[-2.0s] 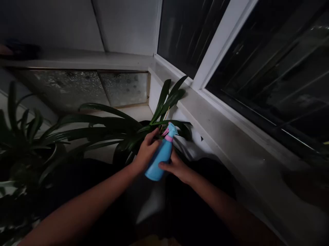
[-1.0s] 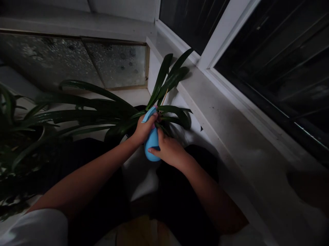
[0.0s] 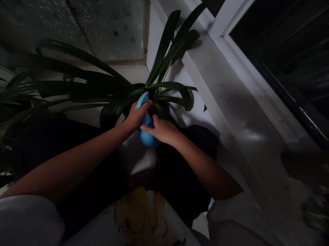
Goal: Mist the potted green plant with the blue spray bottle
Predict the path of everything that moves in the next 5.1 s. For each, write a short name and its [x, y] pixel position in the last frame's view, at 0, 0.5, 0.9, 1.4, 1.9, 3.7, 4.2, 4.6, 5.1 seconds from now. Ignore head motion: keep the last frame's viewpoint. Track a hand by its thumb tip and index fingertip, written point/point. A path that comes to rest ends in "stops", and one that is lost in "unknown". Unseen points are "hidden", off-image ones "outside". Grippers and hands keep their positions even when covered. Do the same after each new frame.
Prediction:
blue spray bottle with pink trigger: [147, 123] [141, 115] [142, 125] [144, 126] [142, 127] [145, 130] [143, 130] [143, 130] [145, 127]
left hand: [151, 101]/[152, 104] [137, 85]/[141, 89] [144, 99]/[146, 98] [149, 97]/[151, 96] [147, 100]/[149, 98] [150, 105]/[150, 105] [149, 103]/[149, 104] stops
right hand: [141, 125]/[151, 121] [138, 118]/[147, 103] [136, 124]/[140, 124] [136, 125]/[143, 124] [134, 125]/[140, 127] [140, 127]/[143, 126] [133, 128]/[141, 128] [133, 127]/[141, 126] [134, 128]/[143, 123]

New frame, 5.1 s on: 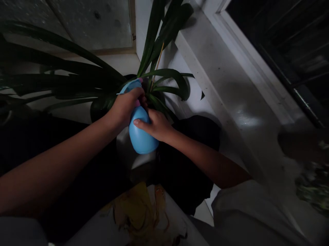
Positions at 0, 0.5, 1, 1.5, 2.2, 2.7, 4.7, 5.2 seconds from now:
blue spray bottle with pink trigger: [141, 120] [141, 120] [141, 120] [140, 121] [141, 119] [143, 121] [144, 133] [145, 129]
left hand: [144, 91]/[143, 94] [145, 90]/[144, 95] [144, 88]/[149, 92] [144, 90]/[147, 89] [146, 86]/[147, 90] [148, 89]/[149, 90] [145, 103]/[145, 103] [144, 100]/[144, 102]
right hand: [129, 122]/[137, 116] [128, 122]/[137, 117] [128, 120]/[136, 113] [130, 121]/[137, 116] [133, 114]/[146, 103] unknown

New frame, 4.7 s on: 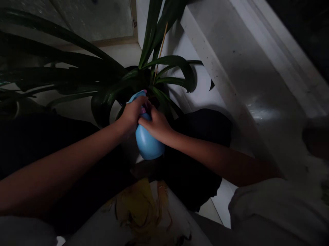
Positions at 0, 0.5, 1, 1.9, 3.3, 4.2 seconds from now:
blue spray bottle with pink trigger: [147, 128] [148, 123] [147, 121] [145, 119] [147, 114] [143, 114]
left hand: [147, 95]/[147, 95] [145, 92]/[146, 94] [147, 90]/[148, 93] [144, 92]/[139, 93] [147, 84]/[150, 91] [148, 79]/[150, 82]
right hand: [135, 117]/[141, 107] [135, 116]/[141, 99] [134, 115]/[141, 96] [132, 112]/[135, 96] [134, 106]/[144, 92] [130, 104]/[142, 83]

